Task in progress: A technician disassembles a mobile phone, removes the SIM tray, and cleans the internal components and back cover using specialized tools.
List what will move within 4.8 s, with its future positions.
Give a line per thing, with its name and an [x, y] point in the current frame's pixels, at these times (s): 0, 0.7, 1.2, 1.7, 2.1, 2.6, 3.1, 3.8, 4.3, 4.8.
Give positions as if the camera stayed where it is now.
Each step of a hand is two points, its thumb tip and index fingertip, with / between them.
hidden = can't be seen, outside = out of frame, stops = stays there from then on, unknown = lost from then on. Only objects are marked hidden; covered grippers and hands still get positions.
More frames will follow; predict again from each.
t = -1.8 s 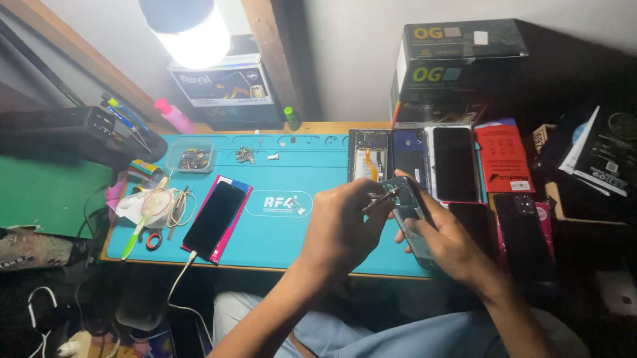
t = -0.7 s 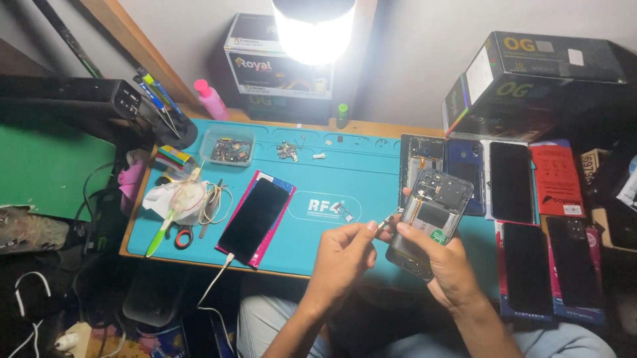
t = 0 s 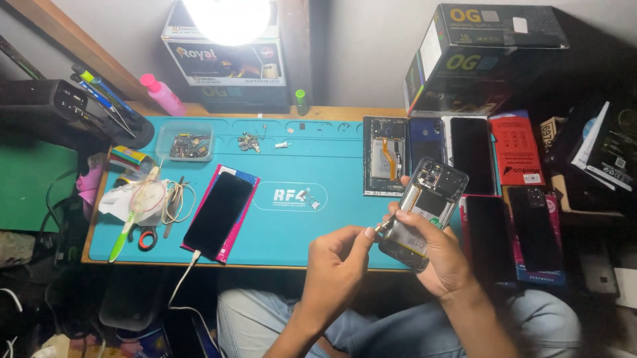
dark smartphone with exposed internals and green sticker: [424, 214] [426, 217] [411, 218] stops
slim metal precision screwdriver: [372, 235] [370, 239] [360, 207] [355, 203] [355, 205] [359, 200] [359, 200] [358, 204] [362, 222] [358, 230]
left hand: [371, 229]/[386, 239] [371, 236]/[379, 243] [364, 209]/[372, 206] [358, 203]/[365, 196] [361, 208]/[363, 190] [368, 206]/[365, 167] [366, 200]/[368, 190] [369, 196]/[362, 180] [363, 217]/[366, 218] [369, 224]/[370, 225]
right hand: [401, 214]/[404, 179] [397, 216]/[409, 183] [397, 217]/[381, 211] [396, 222]/[384, 212] [395, 220]/[383, 213] [396, 218]/[385, 211] [397, 218]/[386, 213] [396, 223]/[386, 221] [376, 224]/[385, 190] [370, 222]/[384, 194]

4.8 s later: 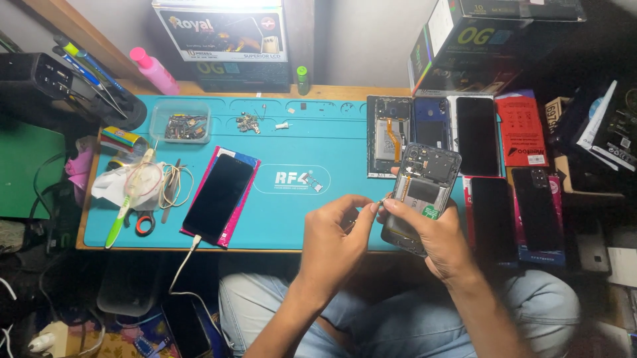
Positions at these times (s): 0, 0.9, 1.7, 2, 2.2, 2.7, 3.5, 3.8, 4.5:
slim metal precision screwdriver: [365, 212] [367, 213] [367, 216] [367, 219] [368, 217] [371, 215] [378, 211] stops
left hand: [377, 205]/[377, 206] [374, 204]/[381, 212] [372, 211]/[379, 221] [371, 212]/[379, 222] [372, 212]/[379, 219] [373, 213]/[382, 211] [389, 211]/[389, 190] [393, 205]/[383, 185] [394, 212]/[387, 180]
right hand: [377, 203]/[390, 175] [391, 200]/[393, 171] [400, 195]/[404, 168] [400, 197]/[406, 168] [400, 195]/[408, 167] [408, 195]/[387, 194] [402, 200]/[394, 195] [396, 200]/[386, 197] [396, 197]/[386, 194]

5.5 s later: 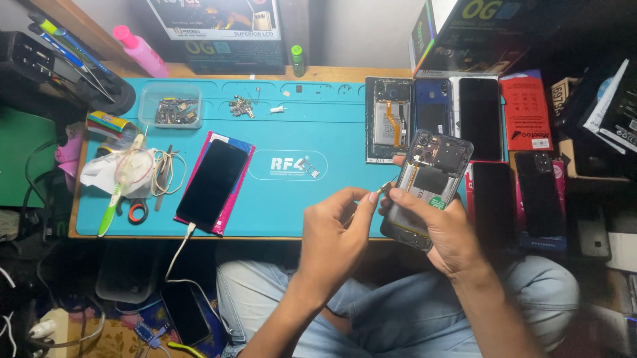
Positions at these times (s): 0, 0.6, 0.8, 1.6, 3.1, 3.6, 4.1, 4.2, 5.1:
left hand: [374, 196]/[381, 202] [375, 206]/[382, 212] [377, 205]/[382, 212] [377, 199]/[384, 194] [380, 187]/[374, 196] [384, 192]/[377, 186] [371, 187]/[387, 198] [372, 190]/[387, 201] [365, 194]/[379, 206]
right hand: [386, 198]/[398, 160] [399, 188]/[406, 156] [401, 188]/[408, 155] [401, 185]/[402, 163] [391, 187]/[384, 184] [395, 195]/[395, 185] [391, 193]/[400, 158] [385, 195]/[398, 159] [395, 190]/[403, 153]

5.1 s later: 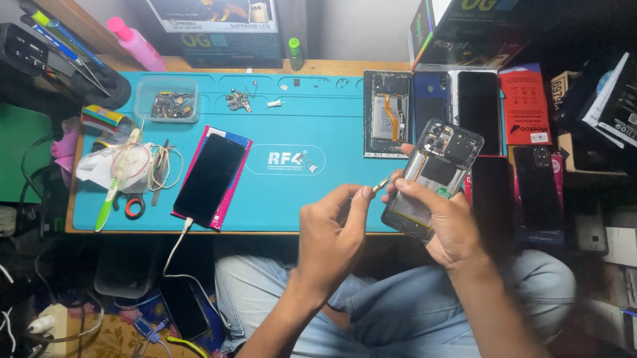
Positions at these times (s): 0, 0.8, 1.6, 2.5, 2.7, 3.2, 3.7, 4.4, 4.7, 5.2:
dark smartphone with exposed internals and green sticker: [432, 180] [436, 181] [424, 188] [424, 187] [424, 188] [422, 188] [425, 189] [442, 190] [440, 187] [434, 189]
slim metal precision screwdriver: [366, 195] [371, 203] [387, 188] [380, 174] [375, 178] [375, 174] [381, 175] [382, 195] stops
left hand: [364, 188]/[379, 200] [377, 198]/[381, 203] [395, 181]/[401, 175] [383, 173]/[390, 167] [388, 175]/[381, 150] [394, 169]/[372, 144] [399, 178]/[383, 143] [397, 194]/[396, 182] [387, 200]/[388, 190] [386, 198]/[393, 193]
right hand: [395, 184]/[403, 147] [400, 183]/[409, 147] [400, 183]/[395, 170] [398, 192]/[392, 183] [399, 190]/[394, 182] [408, 188]/[397, 174] [405, 191]/[396, 188] [409, 189]/[413, 159] [396, 192]/[408, 157] [392, 195]/[403, 164]

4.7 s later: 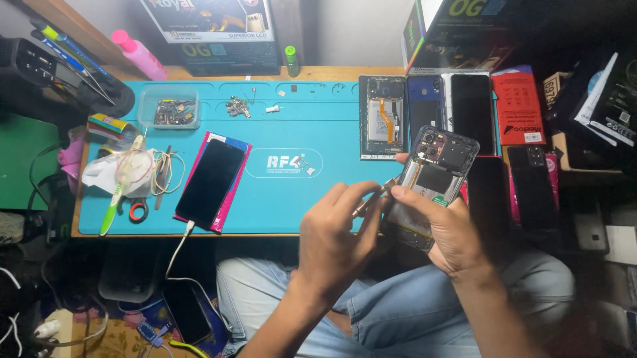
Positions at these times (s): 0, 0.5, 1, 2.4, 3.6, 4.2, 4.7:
slim metal precision screwdriver: [369, 202] [372, 201] [367, 211] [366, 194] [370, 185] [370, 188] [376, 195]
left hand: [378, 201]/[379, 191] [377, 199]/[384, 194] [378, 208]/[380, 202] [376, 192]/[380, 183] [387, 183]/[369, 151] [381, 182]/[377, 175] [378, 190]/[386, 193]
right hand: [388, 193]/[400, 159] [385, 197]/[395, 167] [410, 185]/[416, 152] [404, 187]/[400, 159] [392, 188]/[392, 183] [394, 196]/[389, 185] [390, 189]/[402, 152]

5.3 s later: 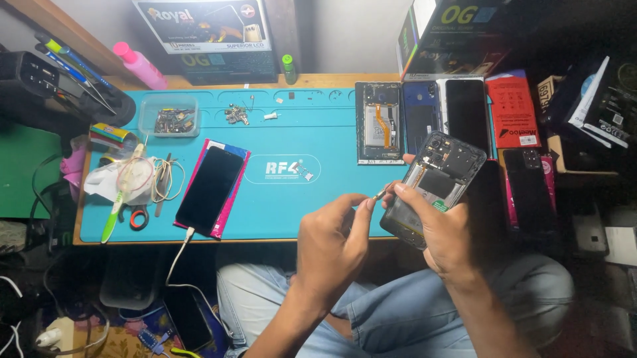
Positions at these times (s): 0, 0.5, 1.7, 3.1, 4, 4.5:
dark smartphone with exposed internals and green sticker: [433, 190] [436, 191] [413, 195] [413, 196] [447, 198] [435, 200]
slim metal precision screwdriver: [368, 203] [368, 210] [391, 204] [398, 200] [343, 197] [347, 197]
left hand: [371, 202]/[375, 206] [371, 207]/[375, 217] [399, 203]/[399, 194] [411, 204]/[404, 174] [365, 209]/[360, 194] [309, 291]/[329, 280]
right hand: [394, 185]/[405, 157] [401, 185]/[408, 159] [405, 197]/[415, 227] [392, 196]/[398, 196] [466, 177]/[430, 169] [498, 175]/[437, 167]

